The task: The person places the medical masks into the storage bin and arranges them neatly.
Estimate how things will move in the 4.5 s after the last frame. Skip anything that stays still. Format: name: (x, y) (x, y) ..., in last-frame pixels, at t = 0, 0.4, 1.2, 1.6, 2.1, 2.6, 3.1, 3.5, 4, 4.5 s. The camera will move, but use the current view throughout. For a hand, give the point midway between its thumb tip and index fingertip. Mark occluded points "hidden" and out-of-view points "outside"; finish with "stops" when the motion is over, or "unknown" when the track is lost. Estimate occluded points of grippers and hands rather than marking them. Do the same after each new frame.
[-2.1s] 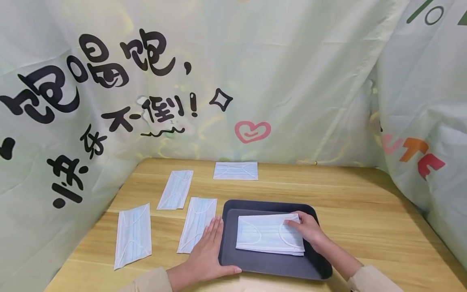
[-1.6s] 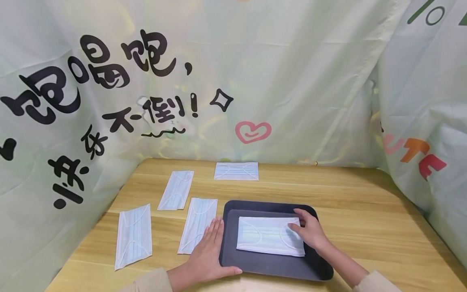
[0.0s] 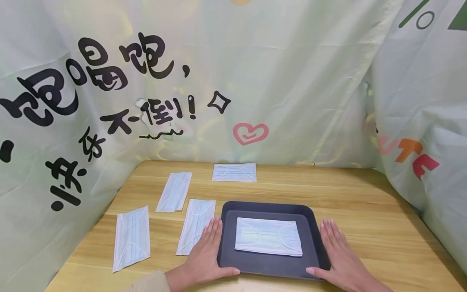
light blue medical mask: (196, 226) (196, 226) (196, 226) (197, 227) (197, 227) (197, 226) (198, 223) (196, 218) (194, 213) (192, 208)
left hand: (233, 246) (228, 242) (187, 244) (184, 250) (185, 251) (185, 249) (182, 243) (177, 229) (176, 218) (173, 205)

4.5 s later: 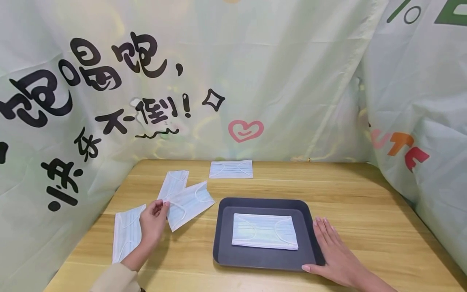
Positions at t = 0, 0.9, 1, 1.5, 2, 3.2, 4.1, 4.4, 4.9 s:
light blue medical mask: (188, 205) (189, 197) (190, 196) (206, 199) (218, 203) (251, 218) (268, 226) (268, 227) (265, 228)
left hand: (170, 203) (171, 189) (172, 188) (185, 188) (197, 192) (233, 204) (249, 210) (249, 211) (243, 213)

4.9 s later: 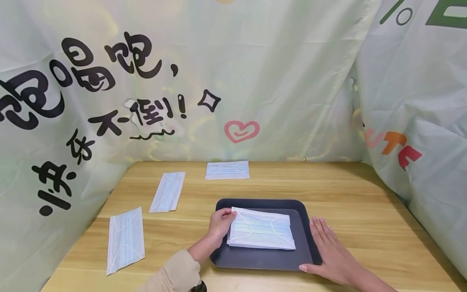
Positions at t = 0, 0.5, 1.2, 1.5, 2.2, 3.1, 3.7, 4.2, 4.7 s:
left hand: (240, 214) (236, 213) (225, 216) (210, 212) (172, 207) (128, 221) (115, 239) (113, 249) (112, 251)

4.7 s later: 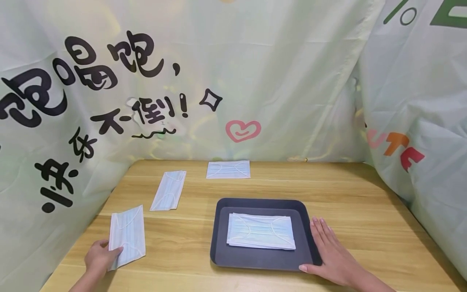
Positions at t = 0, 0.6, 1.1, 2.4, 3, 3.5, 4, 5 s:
light blue medical mask: (128, 236) (129, 236) (132, 230) (120, 218) (123, 210) (137, 209) (157, 209) (192, 208)
left hand: (113, 249) (117, 252) (116, 244) (102, 219) (103, 207) (121, 206) (140, 205) (175, 201)

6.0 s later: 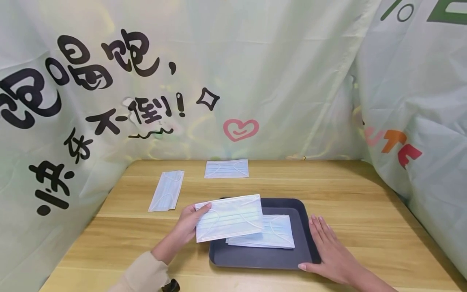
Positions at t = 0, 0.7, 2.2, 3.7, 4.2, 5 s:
light blue medical mask: (229, 217) (251, 221) (261, 228) stops
left hand: (216, 207) (239, 208) (244, 209) (205, 198) (181, 197) (184, 211)

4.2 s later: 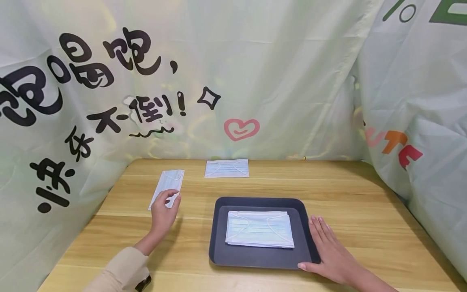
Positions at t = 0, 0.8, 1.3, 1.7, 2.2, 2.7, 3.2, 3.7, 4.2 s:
light blue medical mask: (167, 186) (166, 190) (168, 190) (170, 191) (172, 193) (173, 196) (173, 197) stops
left hand: (182, 196) (184, 211) (182, 214) (178, 218) (174, 221) (170, 229) (170, 228) (158, 206) (152, 207)

